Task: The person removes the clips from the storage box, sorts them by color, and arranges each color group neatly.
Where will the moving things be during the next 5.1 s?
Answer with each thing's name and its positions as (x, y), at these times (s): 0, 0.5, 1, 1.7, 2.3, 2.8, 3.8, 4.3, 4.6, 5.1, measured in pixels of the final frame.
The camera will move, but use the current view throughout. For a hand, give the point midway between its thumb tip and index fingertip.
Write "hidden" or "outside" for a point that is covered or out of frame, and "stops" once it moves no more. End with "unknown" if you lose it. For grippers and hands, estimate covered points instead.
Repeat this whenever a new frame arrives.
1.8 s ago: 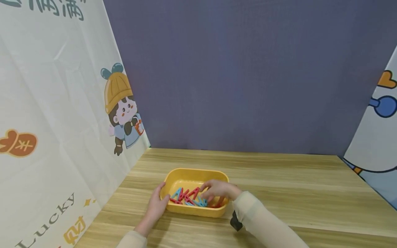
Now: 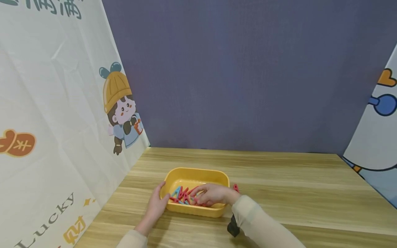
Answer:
red clothespin: (197, 200) (207, 192) (220, 186) (229, 183) (232, 181) (234, 181) (240, 179) (243, 180) (244, 181) (245, 183)
right hand: (195, 201) (206, 189) (219, 182) (229, 178) (232, 180) (234, 179) (240, 178) (243, 178) (245, 179) (246, 181)

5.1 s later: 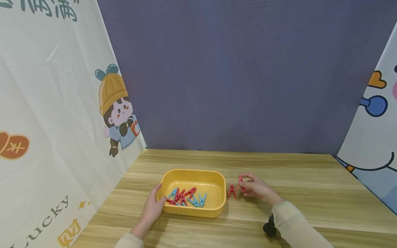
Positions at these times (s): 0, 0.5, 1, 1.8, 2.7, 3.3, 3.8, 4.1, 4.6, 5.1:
right hand: (242, 181) (242, 183) (242, 185) (240, 188) (243, 190) (244, 184) (241, 179) (236, 177) (232, 176) (227, 173)

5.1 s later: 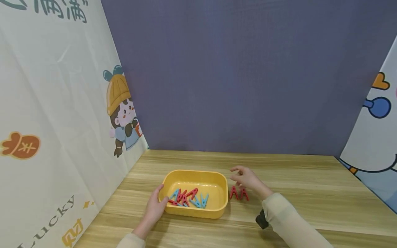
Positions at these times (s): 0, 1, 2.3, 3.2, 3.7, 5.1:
right hand: (232, 175) (222, 173) (204, 181) (195, 189) (192, 193) (189, 197)

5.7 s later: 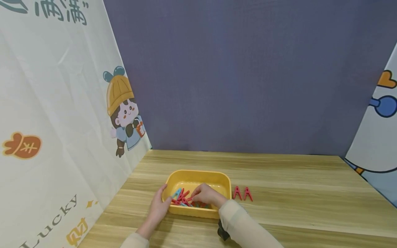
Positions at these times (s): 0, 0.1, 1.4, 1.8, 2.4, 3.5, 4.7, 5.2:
red clothespin: (193, 197) (192, 197) (198, 192) (203, 188) (206, 187) (213, 183) (222, 180) (225, 178)
right hand: (193, 202) (192, 202) (196, 193) (200, 190) (202, 187) (211, 182) (220, 177) (224, 176)

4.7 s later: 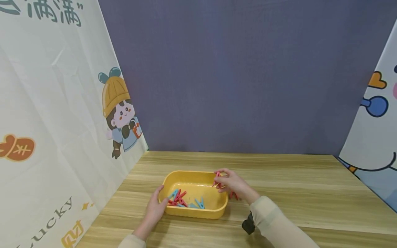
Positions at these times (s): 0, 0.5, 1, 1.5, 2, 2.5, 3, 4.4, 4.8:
red clothespin: (218, 180) (221, 179) (226, 178) (231, 177) (236, 177) (242, 178) (247, 180) (253, 185) (253, 187)
right hand: (216, 178) (220, 177) (225, 175) (230, 174) (237, 174) (243, 175) (246, 176) (253, 183) (254, 184)

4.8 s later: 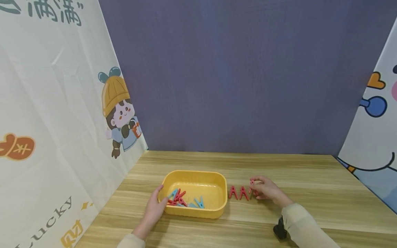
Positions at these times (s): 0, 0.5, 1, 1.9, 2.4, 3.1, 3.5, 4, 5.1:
right hand: (253, 184) (253, 187) (253, 190) (255, 193) (256, 193) (258, 187) (252, 179) (244, 174) (229, 171)

